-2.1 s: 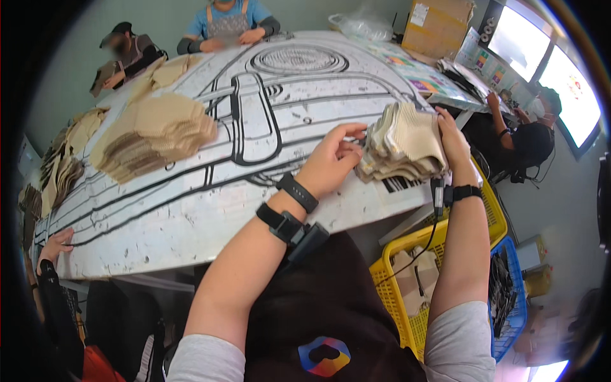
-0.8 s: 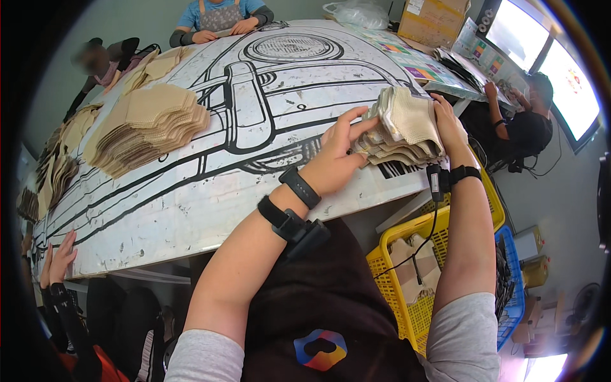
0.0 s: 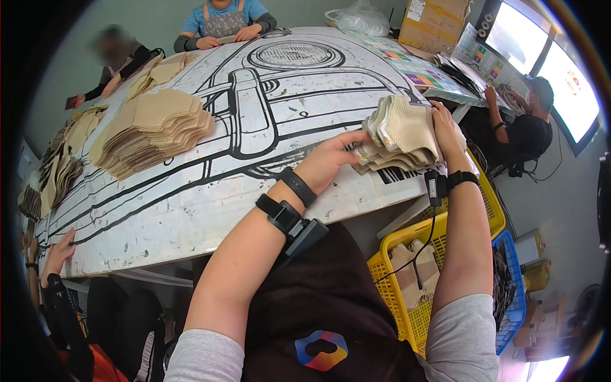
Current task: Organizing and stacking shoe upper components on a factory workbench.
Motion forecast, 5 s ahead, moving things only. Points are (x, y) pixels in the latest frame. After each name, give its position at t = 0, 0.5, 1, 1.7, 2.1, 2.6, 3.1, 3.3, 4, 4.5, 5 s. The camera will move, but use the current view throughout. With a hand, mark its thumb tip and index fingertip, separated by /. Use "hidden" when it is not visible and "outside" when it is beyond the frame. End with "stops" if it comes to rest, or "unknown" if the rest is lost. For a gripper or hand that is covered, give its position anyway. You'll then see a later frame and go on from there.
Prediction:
stack of beige shoe uppers with pale lining: (399, 134) (400, 134) (399, 135) (412, 133) (405, 133) (404, 132) (403, 133) (404, 133) (405, 133) (408, 134) (413, 131)
left hand: (359, 162)/(371, 135) (353, 149)/(359, 127) (357, 148)/(360, 113) (373, 130)/(377, 106) (372, 146)/(384, 133) (365, 136)/(378, 128) (358, 132)/(371, 131) (369, 131)/(382, 133) (354, 121)/(359, 127) (359, 126)/(372, 135) (373, 128)/(380, 133)
right hand: (435, 112)/(431, 103) (435, 113)/(431, 104) (437, 113)/(432, 103) (441, 116)/(434, 106) (440, 110)/(434, 102) (441, 110)/(434, 102) (440, 110)/(434, 102) (442, 109)/(435, 101) (440, 110)/(435, 103) (444, 110)/(437, 102) (444, 104)/(435, 99)

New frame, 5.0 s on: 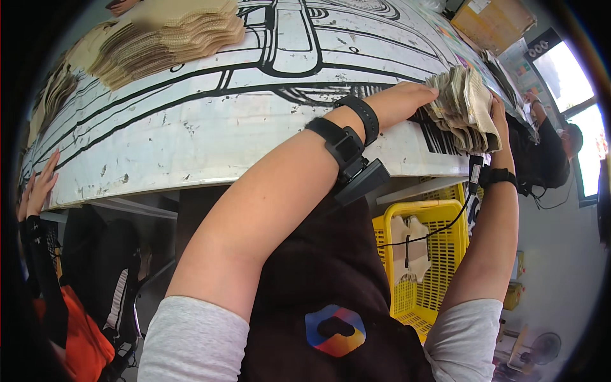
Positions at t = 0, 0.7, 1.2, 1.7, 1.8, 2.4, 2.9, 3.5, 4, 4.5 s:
left hand: (436, 90)/(434, 98) (433, 89)/(428, 97) (431, 91)/(423, 100) (434, 88)/(425, 96) (433, 88)/(428, 93) (430, 93)/(425, 100) (430, 96)/(420, 96) (431, 96)/(424, 97) (429, 93)/(418, 97) (433, 99)/(417, 102)

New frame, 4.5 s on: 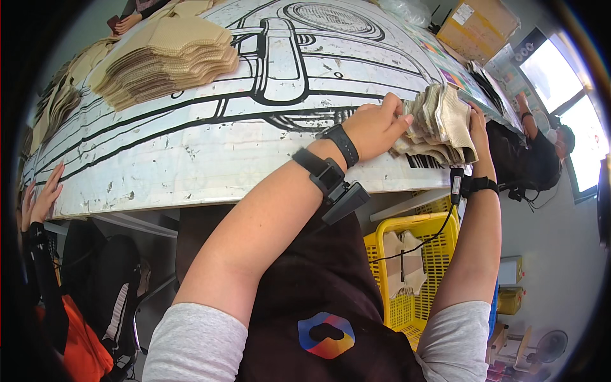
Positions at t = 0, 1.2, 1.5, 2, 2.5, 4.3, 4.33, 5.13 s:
stack of beige shoe uppers with pale lining: (437, 125) (440, 125) (440, 124) (441, 127) (419, 125) (442, 129) stops
left hand: (410, 117)/(397, 121) (411, 130)/(405, 127) (409, 125)/(414, 114) (411, 139)/(421, 132) (390, 66)/(386, 35) (243, 94)/(240, 89) (242, 95)/(240, 90) (241, 99)/(238, 89)

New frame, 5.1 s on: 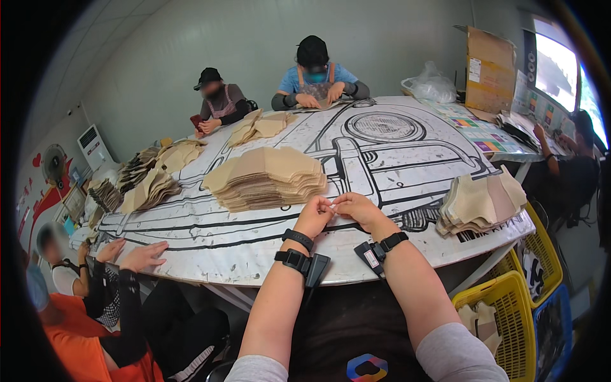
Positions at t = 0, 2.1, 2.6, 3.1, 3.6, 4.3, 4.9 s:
left hand: (333, 211)/(330, 204) (332, 169)/(313, 150) (340, 201)/(342, 195) (344, 204)/(342, 197) (342, 206)/(340, 195) (342, 206)/(340, 194) (341, 203)/(338, 191)
right hand: (336, 209)/(334, 204) (343, 208)/(341, 203) (347, 195)/(345, 192) stops

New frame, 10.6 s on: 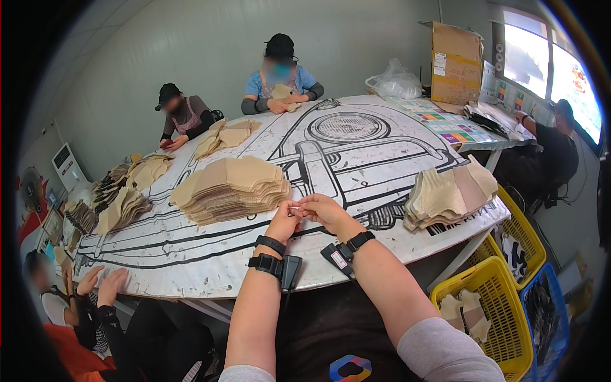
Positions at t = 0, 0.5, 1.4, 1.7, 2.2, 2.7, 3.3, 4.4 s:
left hand: (302, 214)/(299, 205) (303, 214)/(300, 206) (305, 212)/(301, 206) (305, 212)/(301, 206) (306, 212)/(301, 207) (303, 215)/(301, 207) (309, 220)/(307, 210) (351, 236)/(351, 224)
right hand: (303, 205)/(300, 203) (303, 205)/(300, 203) (303, 205)/(300, 204) (303, 205)/(300, 204) (304, 206)/(301, 204) (304, 206)/(301, 204) (327, 190)/(330, 192) (351, 142)/(352, 141)

